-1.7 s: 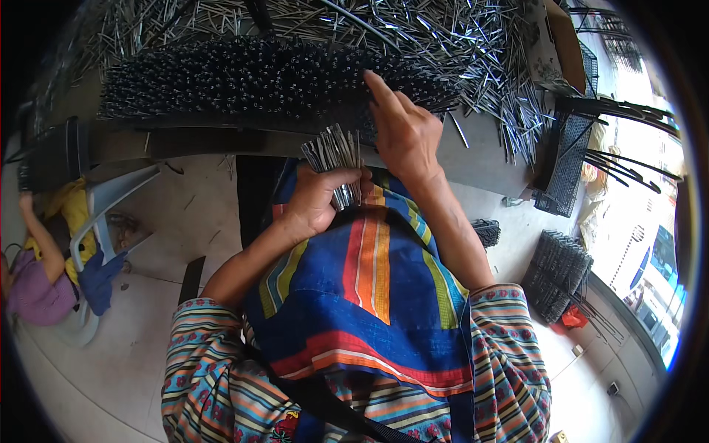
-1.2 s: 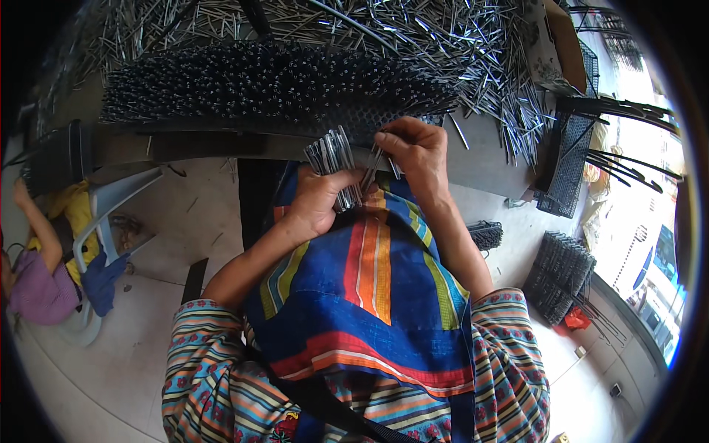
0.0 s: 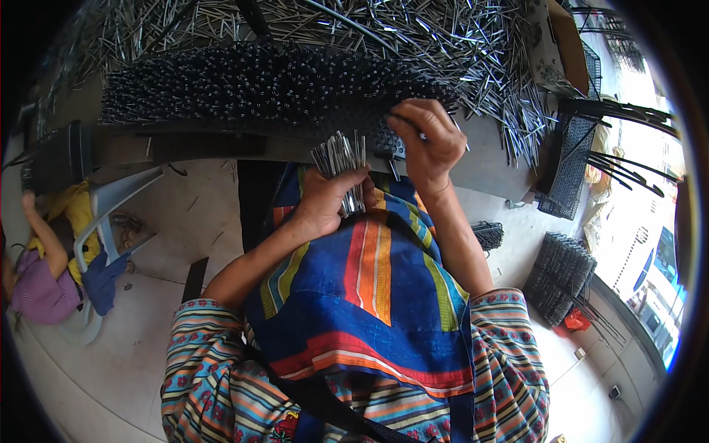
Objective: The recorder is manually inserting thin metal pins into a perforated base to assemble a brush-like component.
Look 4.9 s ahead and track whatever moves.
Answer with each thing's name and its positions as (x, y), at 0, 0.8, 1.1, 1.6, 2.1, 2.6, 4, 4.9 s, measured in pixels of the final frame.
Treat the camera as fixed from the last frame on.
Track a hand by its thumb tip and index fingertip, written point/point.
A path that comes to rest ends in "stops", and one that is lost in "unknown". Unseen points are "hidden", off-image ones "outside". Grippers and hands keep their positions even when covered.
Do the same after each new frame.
bundle of thin metal pins: (345, 168) (351, 188) (351, 179) (369, 160) (370, 163) (357, 157) (361, 152) (370, 160)
left hand: (364, 173)/(366, 168) (365, 211)/(371, 199) (370, 194)/(375, 190) (389, 176)/(391, 168) (386, 186)/(395, 174) (377, 167)/(378, 161) (381, 167)/(383, 154) (388, 173)/(391, 164)
right hand: (396, 118)/(398, 109) (421, 133)/(439, 111) (415, 124)/(452, 105) (414, 115)/(447, 94) (390, 158)/(392, 162) (432, 97)/(436, 93) (408, 102)/(412, 95) (454, 95)/(458, 91)

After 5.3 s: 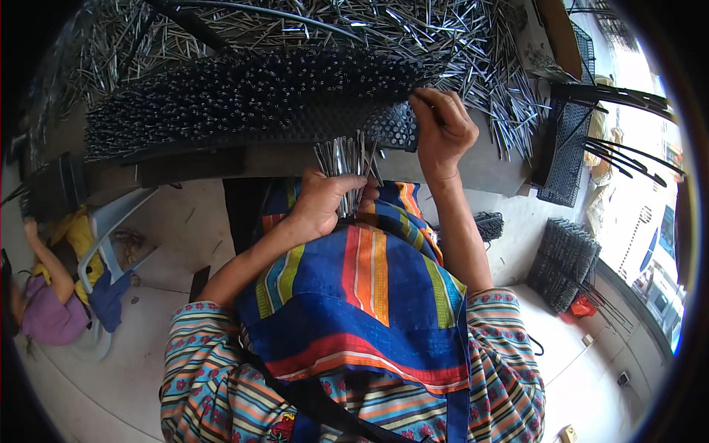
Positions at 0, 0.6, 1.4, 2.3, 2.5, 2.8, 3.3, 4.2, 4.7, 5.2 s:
bundle of thin metal pins: (345, 168) (347, 171) (337, 168) (335, 169) (334, 167) (347, 168) (354, 174) (346, 199) (336, 183) (333, 178)
thin metal pin: hidden (374, 172) (384, 98) (396, 93) hidden hidden hidden hidden hidden hidden
thin metal pin: hidden hidden hidden hidden hidden hidden (375, 171) (411, 106) (401, 103) hidden
left hand: (363, 180)/(368, 171) (371, 183)/(376, 171) (358, 175)/(363, 166) (357, 181)/(362, 166) (355, 177)/(360, 165) (369, 183)/(373, 168) (377, 186)/(380, 168) (358, 214)/(364, 205) (353, 196)/(358, 186) (355, 194)/(358, 175)
right hand: (417, 99)/(421, 92) (378, 149)/(381, 152) (394, 103)/(399, 95) (404, 101)/(403, 88) (407, 111)/(402, 97) (376, 155)/(377, 150) (374, 174)/(377, 172) (425, 109)/(429, 104) (410, 106)/(415, 98) (354, 162)/(357, 157)

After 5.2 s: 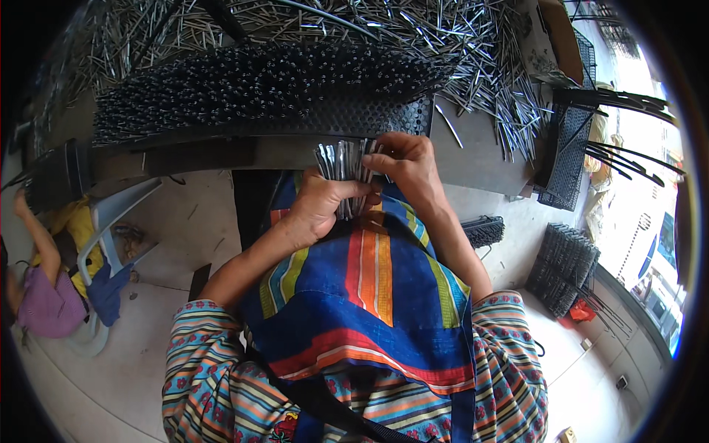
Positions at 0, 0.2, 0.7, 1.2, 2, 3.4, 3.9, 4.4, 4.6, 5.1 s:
bundle of thin metal pins: (347, 172) (324, 166) (316, 169) (315, 167) (323, 169) (329, 172) (338, 187) (331, 172) stops
thin metal pin: (371, 164) (368, 150) (345, 92) hidden hidden hidden hidden hidden hidden hidden
thin metal pin: hidden hidden hidden hidden hidden (354, 178) (390, 118) (393, 89) (394, 87) (377, 93)
left hand: (368, 188)/(372, 170) (346, 175)/(348, 162) (338, 174)/(338, 162) (336, 173)/(338, 158) (340, 172)/(344, 166) (351, 173)/(354, 162) (352, 201)/(359, 193) (351, 180)/(355, 171) (352, 178)/(353, 171) (356, 180)/(358, 174)
right hand: (367, 157)/(370, 152) (375, 131)/(376, 130) (352, 98)/(353, 90) (349, 115)/(354, 104) (371, 92)/(375, 85) (352, 151)/(354, 147) (409, 109)/(411, 104) (402, 94)/(404, 88) (404, 94)/(406, 85) (387, 99)/(389, 91)

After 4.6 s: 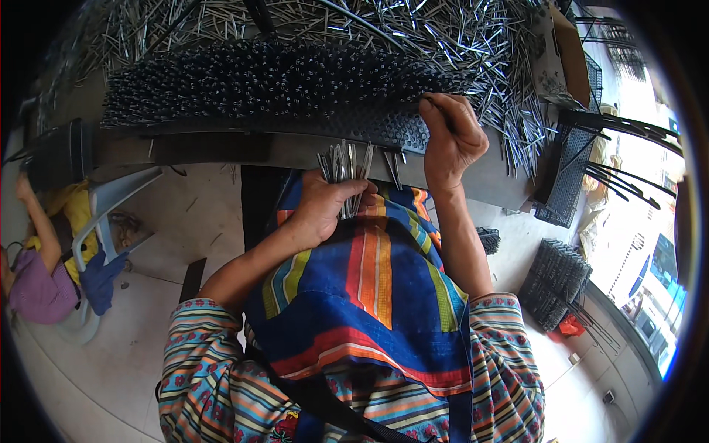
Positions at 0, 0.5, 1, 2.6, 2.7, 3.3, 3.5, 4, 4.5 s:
bundle of thin metal pins: (346, 174) (348, 173) (348, 167) (354, 172) (354, 172) (353, 173) (352, 173) (351, 181) (328, 169)
thin metal pin: (417, 99) (398, 102) (391, 112) hidden hidden hidden hidden hidden hidden
thin metal pin: hidden hidden hidden hidden hidden hidden hidden (376, 184) (377, 103)
left hand: (365, 183)/(366, 176) (369, 185)/(370, 179) (368, 174)/(370, 169) (370, 182)/(376, 174) (370, 182)/(376, 174) (369, 182)/(375, 175) (368, 182)/(374, 175) (372, 186)/(378, 179) (349, 172)/(351, 162)
right hand: (424, 105)/(428, 98) (407, 109)/(411, 101) (396, 121)/(399, 110) (442, 120)/(441, 111) (441, 120)/(439, 111) (421, 119)/(424, 111) (416, 115)/(420, 106) (376, 161)/(379, 157) (383, 108)/(385, 101)

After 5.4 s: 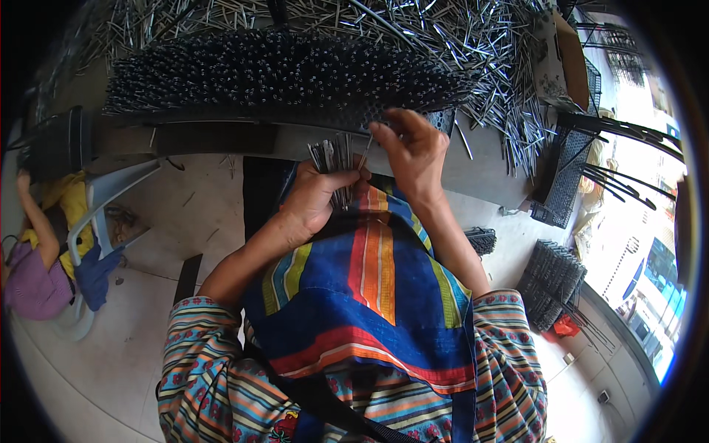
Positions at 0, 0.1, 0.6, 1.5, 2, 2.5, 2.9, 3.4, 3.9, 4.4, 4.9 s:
bundle of thin metal pins: (336, 166) (344, 170) (337, 179) (354, 162) (351, 168) (349, 164) (356, 170) (357, 186) (353, 166) (352, 167) (358, 182)
thin metal pin: (366, 153) (374, 164) (405, 112) (413, 96) (401, 99) (385, 99) hidden hidden hidden hidden hidden
thin metal pin: hidden hidden hidden hidden hidden hidden hidden hidden (375, 151) (392, 163) (434, 109)
left hand: (357, 173)/(361, 159) (363, 177)/(368, 163) (356, 185)/(361, 176) (367, 166)/(372, 163) (370, 172)/(375, 170) (371, 171)/(374, 167) (377, 174)/(381, 167) (368, 199)/(376, 194) (369, 173)/(373, 167) (376, 171)/(381, 166) (369, 193)/(376, 189)
right hand: (379, 129)/(382, 119) (372, 145)/(374, 140) (410, 109)/(415, 105) (417, 98)/(422, 95) (408, 101)/(412, 98) (390, 101)/(395, 94) (376, 154)/(380, 148) (426, 108)/(430, 105) (405, 110)/(407, 103) (407, 137)/(408, 135) (440, 114)/(444, 109)

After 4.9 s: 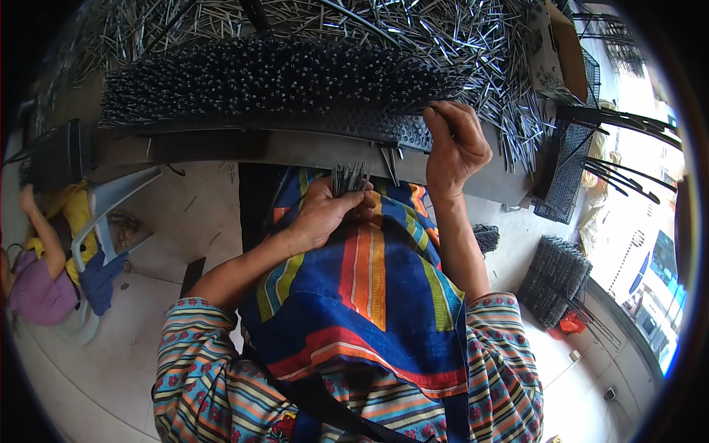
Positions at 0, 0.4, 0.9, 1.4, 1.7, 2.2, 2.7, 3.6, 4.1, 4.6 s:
bundle of thin metal pins: (349, 184) (345, 181) (344, 175) (322, 171) (321, 170) (321, 175) (334, 187) (333, 169) (343, 180) (346, 186)
thin metal pin: (421, 107) (400, 107) hidden hidden hidden hidden hidden hidden hidden hidden
left hand: (360, 195)/(367, 191) (357, 189)/(365, 183) (362, 183)/(369, 173) (336, 173)/(344, 165) (336, 174)/(341, 165) (344, 176)/(350, 165) (345, 198)/(352, 191) (346, 176)/(351, 165) (360, 189)/(366, 175) (353, 196)/(363, 191)
right hand: (427, 112)/(431, 107) (410, 112)/(413, 105) (374, 154)/(376, 150) (376, 109)/(379, 102) (356, 108)/(358, 99) (348, 150)/(349, 145) (385, 109)/(387, 102) (368, 126)/(374, 113) (361, 166)/(363, 165) (402, 114)/(404, 110)

